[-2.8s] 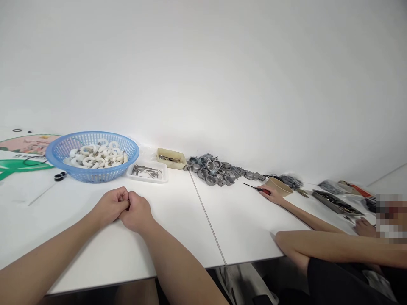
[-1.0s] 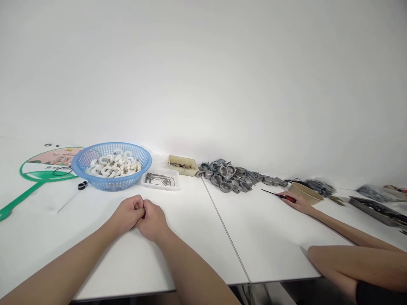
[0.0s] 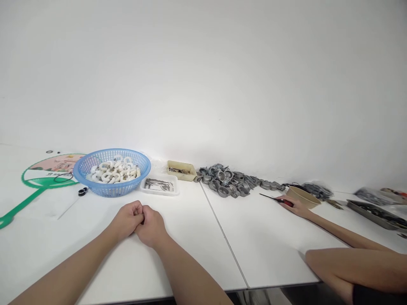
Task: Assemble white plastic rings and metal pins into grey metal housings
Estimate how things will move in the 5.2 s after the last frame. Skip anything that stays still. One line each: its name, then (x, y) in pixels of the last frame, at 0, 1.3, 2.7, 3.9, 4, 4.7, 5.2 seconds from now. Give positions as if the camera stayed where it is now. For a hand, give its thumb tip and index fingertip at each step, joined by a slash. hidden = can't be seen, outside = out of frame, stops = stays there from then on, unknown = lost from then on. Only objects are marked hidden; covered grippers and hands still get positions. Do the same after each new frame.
right hand: (138, 225)/(141, 220) (141, 217)/(140, 213) stops

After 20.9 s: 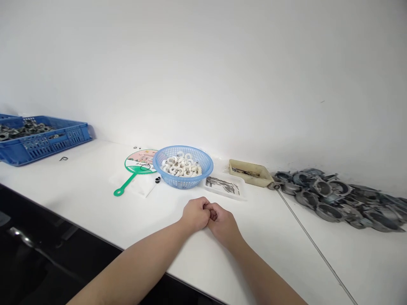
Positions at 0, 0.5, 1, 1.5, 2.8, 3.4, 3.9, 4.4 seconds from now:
grey metal housing: hidden hidden hidden hidden (124, 156) (211, 210) (210, 216) (212, 214)
left hand: (204, 211)/(209, 211) (210, 210)/(210, 211) (211, 210)/(210, 210) (210, 209)/(211, 205) (130, 162)/(122, 153) (212, 225)/(212, 193) (204, 226)/(213, 202) (189, 206)/(192, 196)
right hand: (207, 217)/(205, 213) (210, 217)/(204, 211) (212, 216)/(204, 210) (211, 213)/(204, 207) (206, 208)/(208, 207) (219, 226)/(216, 200) (205, 230)/(212, 202) (205, 221)/(215, 199)

